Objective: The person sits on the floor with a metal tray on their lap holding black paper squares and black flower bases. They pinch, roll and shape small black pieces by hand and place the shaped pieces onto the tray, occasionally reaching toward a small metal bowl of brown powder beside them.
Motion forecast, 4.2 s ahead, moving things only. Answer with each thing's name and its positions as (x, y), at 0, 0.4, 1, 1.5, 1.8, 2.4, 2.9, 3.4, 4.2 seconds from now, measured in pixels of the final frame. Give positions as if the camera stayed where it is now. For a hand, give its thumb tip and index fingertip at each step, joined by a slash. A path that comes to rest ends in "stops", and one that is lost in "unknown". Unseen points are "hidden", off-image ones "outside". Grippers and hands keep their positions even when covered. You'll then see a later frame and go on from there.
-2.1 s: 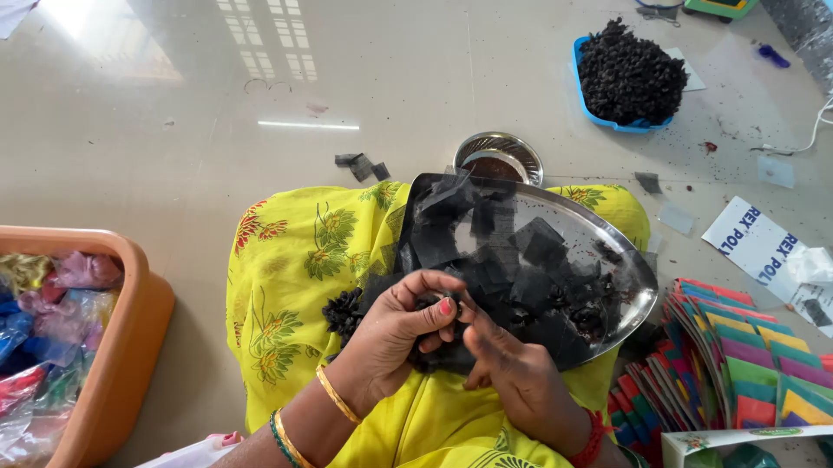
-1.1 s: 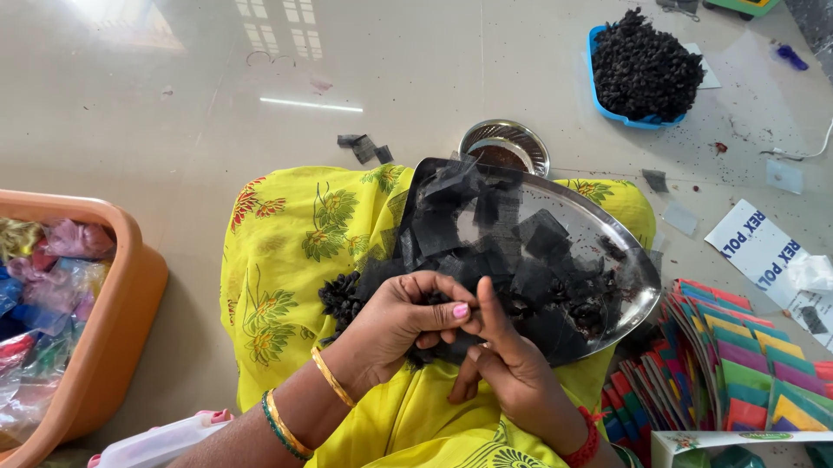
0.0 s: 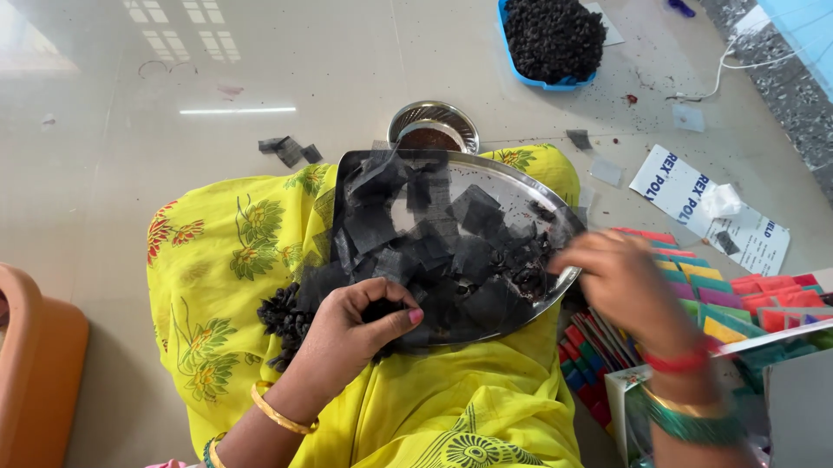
black fabric bud garland: (286, 321) (273, 324) (274, 331) (272, 335) (274, 334) (269, 335) (275, 332) (278, 337) (271, 332)
small black fabric bud: hidden hidden hidden (542, 236) (417, 303) (411, 316) (408, 300) hidden hidden
left hand: (416, 318)/(413, 316) (412, 321)/(409, 319) (403, 310)/(401, 310) (387, 295)/(389, 296) (403, 310)/(405, 302) (397, 312)/(400, 305) (393, 299)/(396, 297) (420, 322)/(419, 315) (417, 333)/(417, 331)
right hand: (599, 271)/(558, 270) (505, 210)/(476, 202) (518, 262)/(509, 251) (544, 248)/(542, 238) (428, 312)/(431, 298) (438, 319)/(419, 290) (416, 331)/(406, 338) (456, 271)/(448, 277) (449, 276)/(443, 279)

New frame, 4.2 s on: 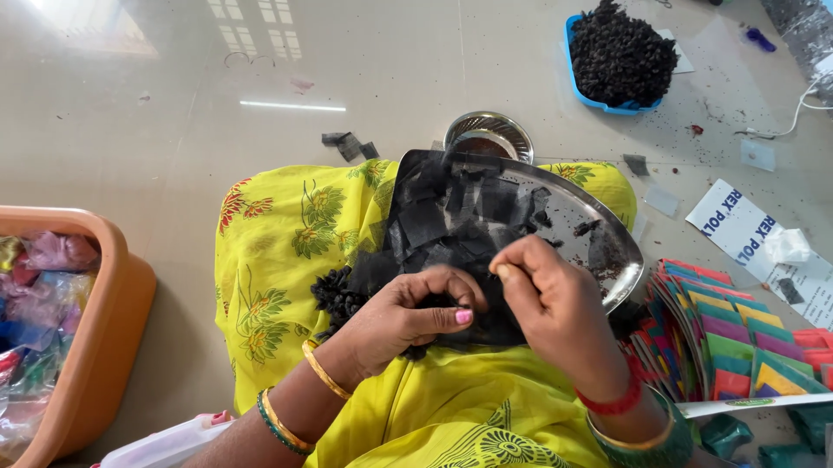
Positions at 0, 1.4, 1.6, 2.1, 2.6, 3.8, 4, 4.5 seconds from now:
small black fabric bud: hidden hidden hidden hidden hidden hidden (575, 284) (568, 256)
left hand: (470, 316)/(470, 315) (427, 283)/(427, 272) (422, 283)/(422, 273) (450, 307)/(446, 299) (424, 283)/(429, 278) (462, 325)/(460, 324) (463, 321)/(458, 321) (456, 317)/(454, 317)
right hand: (505, 267)/(499, 270) (578, 312)/(593, 252) (590, 328)/(560, 286) (462, 336)/(471, 249) (516, 346)/(498, 317) (588, 263)/(581, 253) (585, 265)/(572, 250) (564, 263)/(566, 245)

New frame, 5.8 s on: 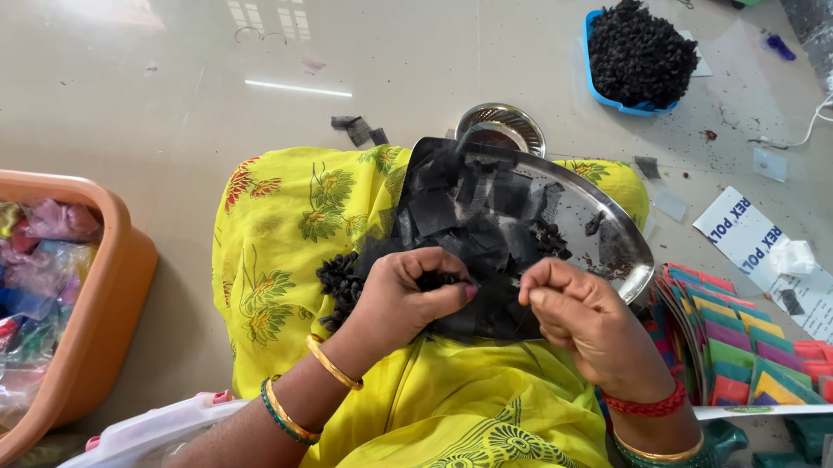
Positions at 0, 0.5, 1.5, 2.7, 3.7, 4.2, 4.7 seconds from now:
black fabric bud garland: (342, 283) (353, 289) (350, 285) (344, 279) (350, 280) (344, 285) (359, 292)
left hand: (469, 295)/(465, 289) (486, 298)/(481, 291) (472, 297)/(460, 279) (446, 265)/(447, 256) (460, 285)/(454, 273) (469, 305)/(462, 302) (485, 382)/(484, 370)
right hand: (536, 294)/(529, 296) (514, 246)/(511, 249) (587, 300)/(566, 268) (594, 321)/(571, 276) (503, 334)/(478, 291) (708, 348)/(682, 319) (544, 318)/(543, 275)

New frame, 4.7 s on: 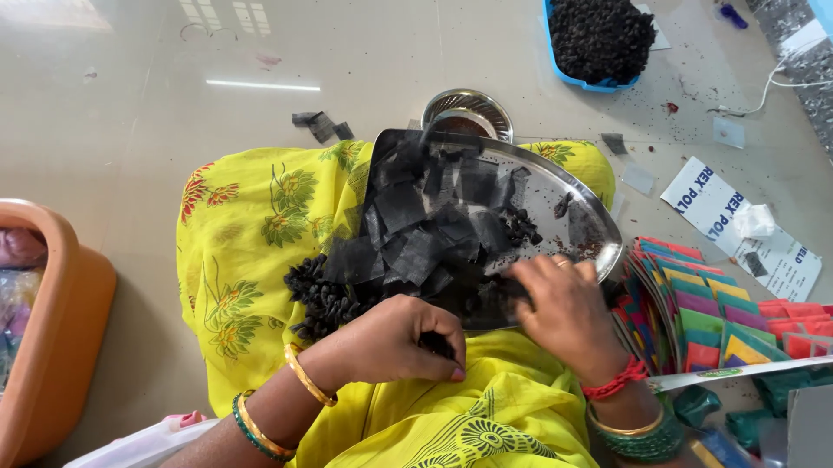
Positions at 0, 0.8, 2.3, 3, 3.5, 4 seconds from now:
black fabric bud garland: (320, 298) (328, 299) (305, 285) (307, 285) (304, 285) (315, 291)
small black fabric bud: hidden hidden (512, 274) (450, 299) (442, 281) (453, 285)
left hand: (456, 380)/(454, 368) (465, 383)/(466, 375) (431, 289)/(429, 286) (442, 307)/(439, 302) (434, 292)/(436, 286) (436, 283)/(439, 279)
right hand: (515, 308)/(511, 264) (580, 270)/(546, 213) (521, 277)/(513, 269) (464, 303)/(462, 288) (489, 308)/(477, 295) (451, 289)/(445, 291)

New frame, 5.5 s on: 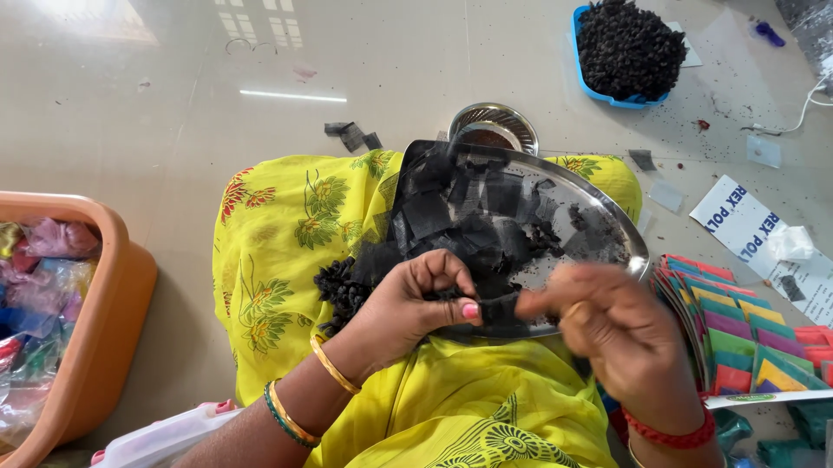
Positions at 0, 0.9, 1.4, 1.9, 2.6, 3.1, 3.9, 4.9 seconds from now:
small black fabric bud: hidden hidden hidden hidden hidden hidden (526, 297) (479, 305)
left hand: (475, 308)/(466, 295) (454, 279)/(444, 270) (446, 272)/(447, 269) (436, 263)/(447, 256) (452, 284)/(463, 271) (453, 287)/(456, 281) (452, 277)/(454, 279) (468, 305)/(466, 303)
right hand: (567, 314)/(555, 290) (495, 335)/(454, 310) (610, 307)/(615, 280) (552, 401)/(502, 390) (492, 338)/(472, 299) (773, 353)/(796, 326) (525, 301)/(529, 292) (495, 306)/(491, 302)

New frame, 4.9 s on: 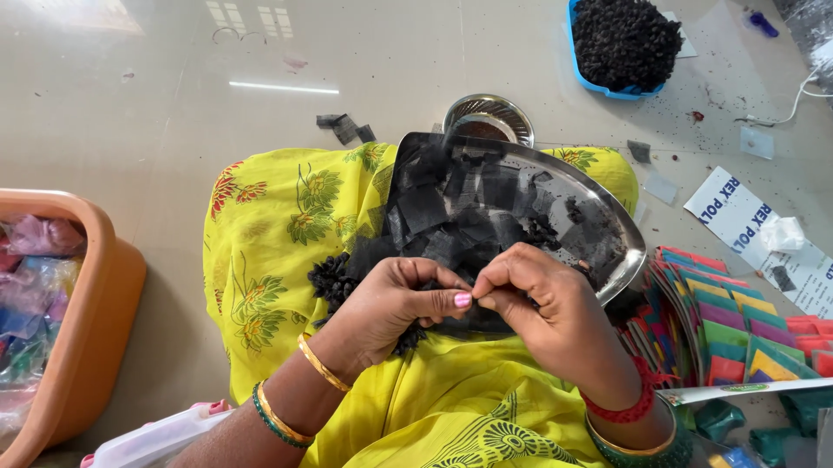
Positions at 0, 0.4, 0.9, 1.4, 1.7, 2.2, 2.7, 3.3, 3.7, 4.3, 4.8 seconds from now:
black fabric bud garland: (332, 279) (327, 282) (336, 292) (334, 298) (338, 298) (335, 294) (329, 291) stops
small black fabric bud: (474, 298) (464, 277) (471, 276) (471, 280) hidden hidden hidden hidden hidden hidden hidden
left hand: (462, 298)/(461, 296) (454, 285)/(454, 279) (457, 279)/(456, 273) (469, 292)/(467, 287) (465, 287)/(455, 284) (468, 300)/(467, 287) (460, 293)/(446, 277) (457, 288)/(445, 278) (445, 278)/(448, 265) (440, 274)/(430, 264) (436, 268)/(431, 258)
right hand: (490, 299)/(485, 295) (502, 299)/(491, 285) (469, 310)/(466, 311) (523, 246)/(521, 250) (516, 250)/(512, 256) (491, 267)/(492, 269) (570, 297)/(545, 261) (478, 330)/(473, 261) (516, 327)/(502, 281) (573, 347)/(587, 276) (478, 328)/(453, 299)

